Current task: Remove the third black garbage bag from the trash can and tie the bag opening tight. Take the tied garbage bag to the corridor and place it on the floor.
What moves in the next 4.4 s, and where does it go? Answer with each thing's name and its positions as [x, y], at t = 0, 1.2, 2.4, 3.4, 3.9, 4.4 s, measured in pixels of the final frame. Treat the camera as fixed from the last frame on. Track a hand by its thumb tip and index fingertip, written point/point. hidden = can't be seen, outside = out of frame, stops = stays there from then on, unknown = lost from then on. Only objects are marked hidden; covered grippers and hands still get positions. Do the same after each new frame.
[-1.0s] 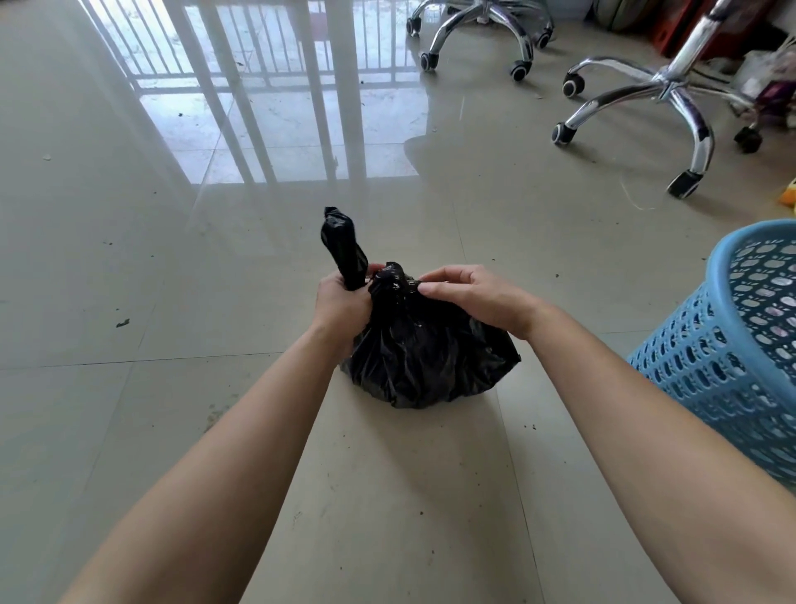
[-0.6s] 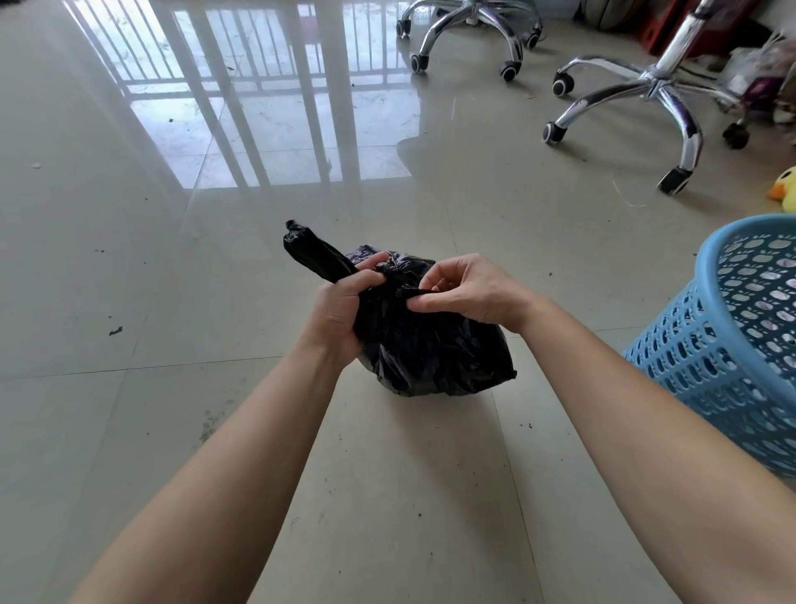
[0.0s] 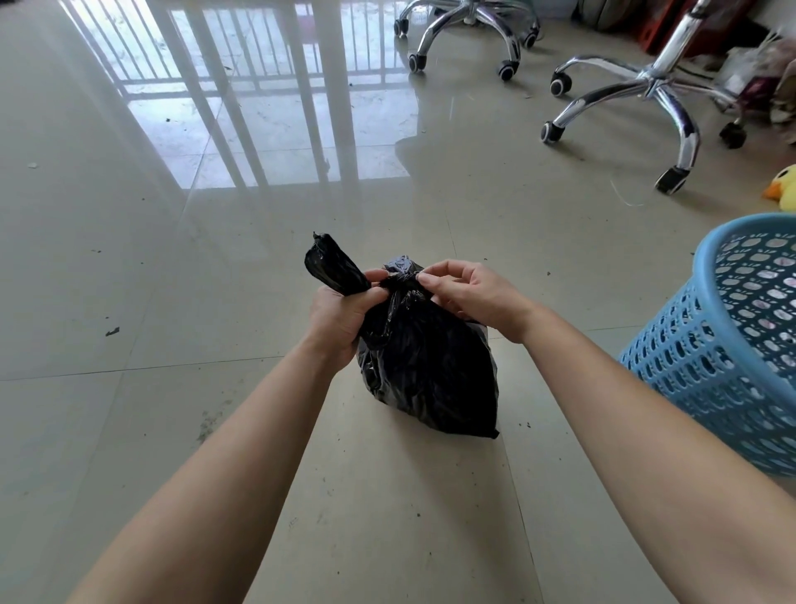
black garbage bag: [428, 352] [429, 357] [424, 356] [428, 351] [406, 262] hidden
left hand: [391, 294]/[391, 279] [394, 298]/[389, 291] [390, 283]/[399, 284] [401, 322]/[376, 319] [351, 222]/[343, 218] unknown
right hand: [420, 279]/[416, 283] [417, 288]/[412, 287] [430, 276]/[427, 282] [462, 326]/[475, 318] [457, 227]/[479, 200] unknown

